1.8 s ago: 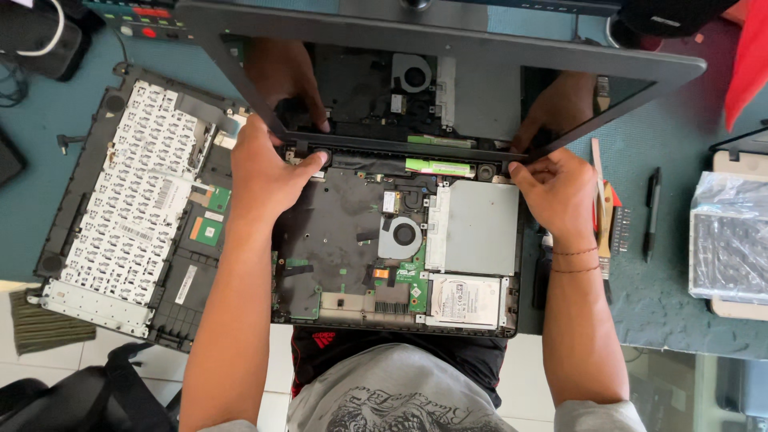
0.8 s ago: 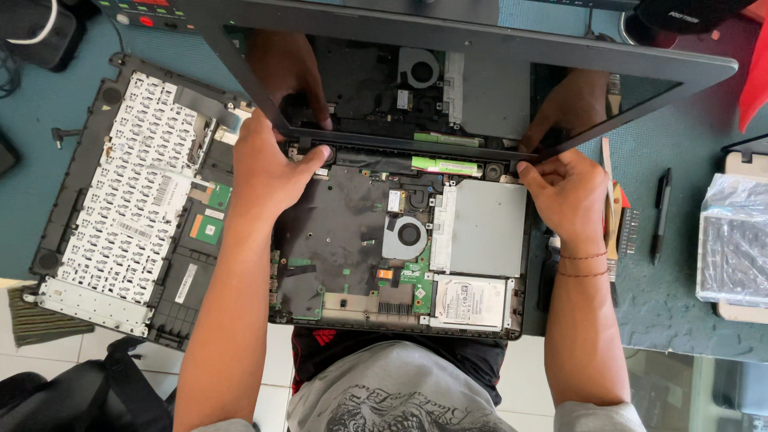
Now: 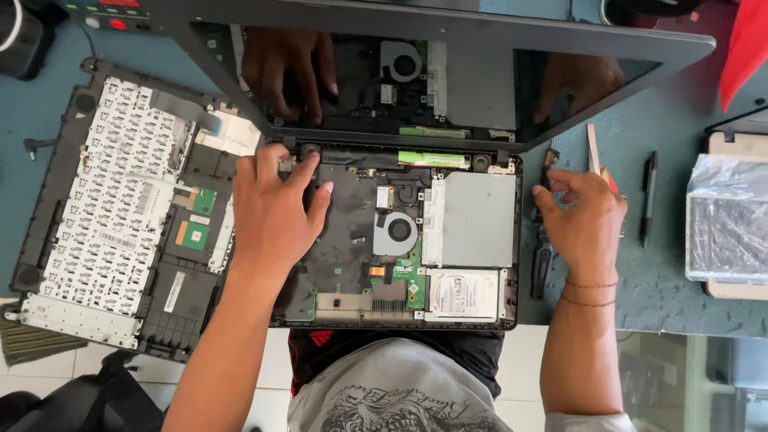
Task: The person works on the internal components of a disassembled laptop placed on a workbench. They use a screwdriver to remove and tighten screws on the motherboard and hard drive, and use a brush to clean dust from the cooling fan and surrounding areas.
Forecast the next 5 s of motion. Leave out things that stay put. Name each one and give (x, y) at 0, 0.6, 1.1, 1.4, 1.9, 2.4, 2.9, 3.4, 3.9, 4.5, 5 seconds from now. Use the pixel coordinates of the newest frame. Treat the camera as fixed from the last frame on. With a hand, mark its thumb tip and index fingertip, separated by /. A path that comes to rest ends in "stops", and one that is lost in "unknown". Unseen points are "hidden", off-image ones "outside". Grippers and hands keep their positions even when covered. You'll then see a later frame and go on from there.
black and red precision screwdriver: (548, 178) (514, 217) (455, 272) (458, 279) (458, 284) (458, 285) (463, 283) (464, 278) (442, 271) (473, 257) (494, 235)
left hand: (326, 183)/(314, 157) (423, 267)/(425, 244) (459, 282)/(464, 266) (458, 288)/(470, 260) (460, 298)/(474, 265) (458, 300)/(472, 265) (464, 297)/(481, 265) (460, 294)/(476, 262) (442, 279)/(456, 258) (479, 263)/(493, 238) (503, 237)/(511, 214)
right hand: (539, 191)/(548, 178) (513, 222)/(519, 206) (460, 297)/(467, 275) (461, 291)/(469, 273) (469, 293)/(474, 279) (468, 291)/(475, 283) (470, 297)/(482, 286) (472, 285)/(482, 288) (502, 274)/(508, 280) (541, 187)/(541, 183) (560, 200)/(571, 186)

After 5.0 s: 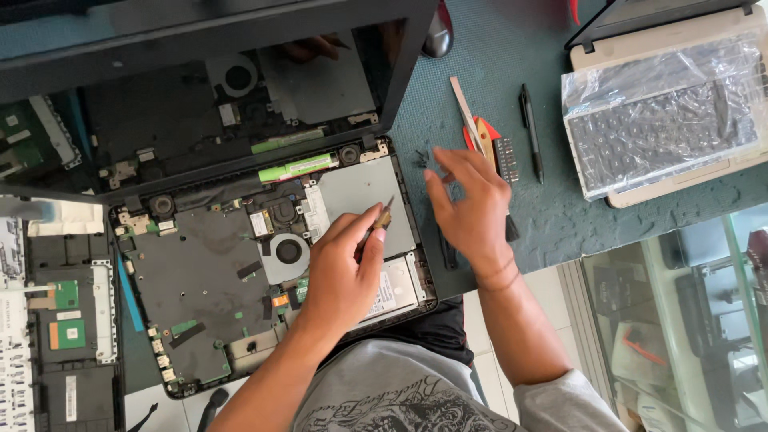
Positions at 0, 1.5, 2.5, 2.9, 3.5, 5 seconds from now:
black and red precision screwdriver: (374, 228) (377, 244) (396, 243) (391, 249) (392, 253) (460, 224)
left hand: (376, 230)/(380, 203) (380, 245)/(389, 221) (401, 248)/(409, 226) (400, 248)/(408, 226) (399, 255)/(407, 233) (355, 298)/(344, 276)
right hand: (431, 170)/(434, 153) (422, 158)/(415, 155) (448, 100)/(436, 106) (446, 94)/(443, 101) (451, 140)/(441, 134) (444, 223)/(468, 241)

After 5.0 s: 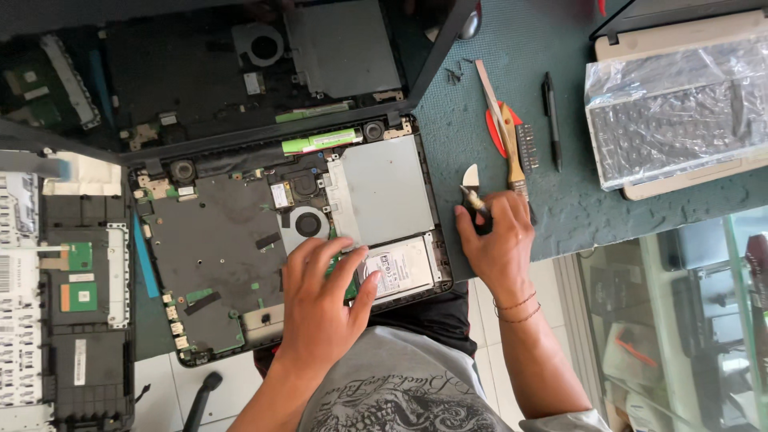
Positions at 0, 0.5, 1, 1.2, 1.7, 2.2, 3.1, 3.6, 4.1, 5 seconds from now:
black and red precision screwdriver: (479, 208) (472, 201) (336, 181) (323, 187) (314, 208) (303, 221) hidden hidden hidden hidden
left hand: (377, 273)/(366, 251) (356, 264)/(336, 242) (323, 245)/(297, 225) (307, 231)/(309, 206) (309, 231)/(305, 212) (318, 254)/(317, 230) (326, 256)/(323, 232) (335, 256)/(325, 224) (341, 257)/(334, 228) (353, 265)/(332, 227)
right hand: (462, 207)/(486, 224) (467, 205)/(458, 205) (339, 189)/(336, 164) (328, 194)/(326, 175) (305, 210)/(308, 201) (298, 219)/(310, 210) (316, 220)/(313, 204) (294, 212)/(307, 190) (311, 211)/(313, 198) (322, 216)/(314, 201)

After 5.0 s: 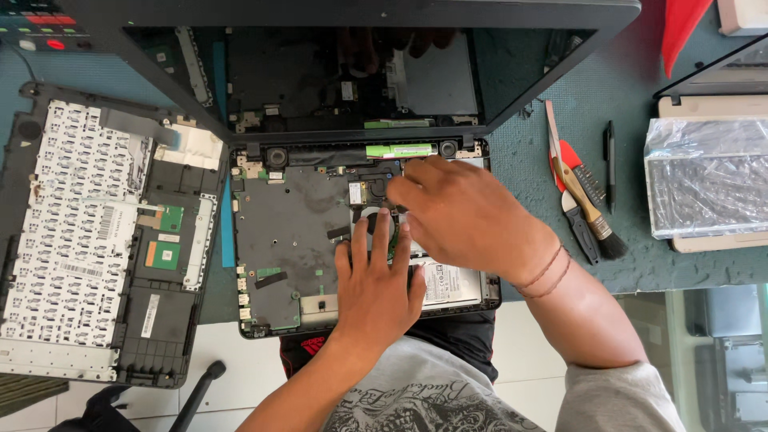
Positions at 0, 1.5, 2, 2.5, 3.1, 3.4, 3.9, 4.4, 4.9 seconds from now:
black and red precision screwdriver: hidden (403, 197) (409, 202) (429, 197) (459, 198) (461, 222) (466, 254) (454, 263) (357, 243)
left hand: (419, 267)/(406, 228) (420, 273)/(401, 237) (422, 273)/(404, 227) (422, 273)/(404, 227) (404, 249)/(396, 226) (401, 244)/(401, 242) (431, 264)/(419, 261) (416, 275)/(415, 273) (322, 261)/(316, 260)
right hand: (408, 215)/(406, 200) (391, 210)/(404, 184) (427, 210)/(400, 196) (425, 200)/(425, 188) (460, 199)/(468, 174) (467, 221)/(476, 199) (464, 259)/(482, 249) (450, 267)/(462, 258) (386, 192)/(384, 186)

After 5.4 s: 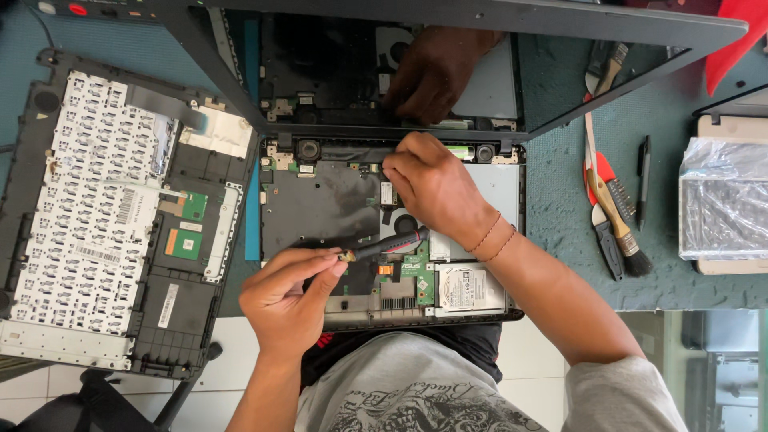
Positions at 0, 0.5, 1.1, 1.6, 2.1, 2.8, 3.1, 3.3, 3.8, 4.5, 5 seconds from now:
black and red precision screwdriver: (384, 246) (396, 251) (440, 262) (548, 272) (603, 242) (661, 243) stops
left hand: (344, 265)/(334, 259) (351, 268)/(343, 262) (375, 272)/(370, 269) (463, 287)/(436, 232) (485, 296)/(477, 270) (523, 338)/(485, 240) (500, 320)/(482, 241) (492, 322)/(484, 241) (488, 320)/(485, 242) (502, 276)/(456, 225) (508, 287)/(458, 238)
right hand: (390, 165)/(389, 168) (401, 159)/(401, 164) (450, 204)/(447, 209) (503, 271)/(502, 258) (579, 244)/(587, 243) (519, 228)/(534, 210) (504, 229)/(532, 206) (503, 228)/(530, 204) (506, 229)/(526, 204) (507, 227)/(532, 205) (501, 228)/(530, 205)

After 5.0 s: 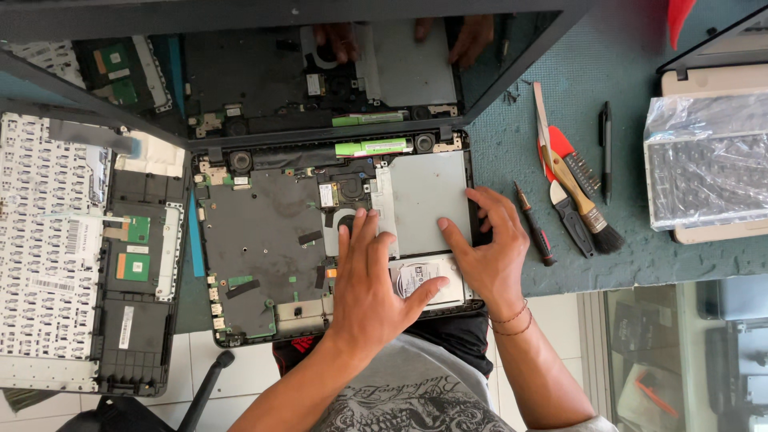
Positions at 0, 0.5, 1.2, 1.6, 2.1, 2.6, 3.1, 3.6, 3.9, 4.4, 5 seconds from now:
left hand: (447, 281)/(392, 236) (396, 251)/(384, 234) (383, 200)/(366, 186) (383, 205)/(366, 189) (382, 201)/(367, 189) (373, 191)/(367, 186) (358, 181)/(351, 182) (351, 184)/(339, 199) (366, 189)/(354, 204) stops
right hand: (444, 219)/(469, 193) (444, 218)/(469, 192) (461, 217)/(482, 194) (452, 217)/(473, 196) (453, 216)/(468, 197) (467, 213)/(481, 191) (485, 209)/(490, 190) (484, 208)/(490, 190) (484, 208)/(490, 190) (485, 216)/(495, 195) (474, 225)/(482, 216)

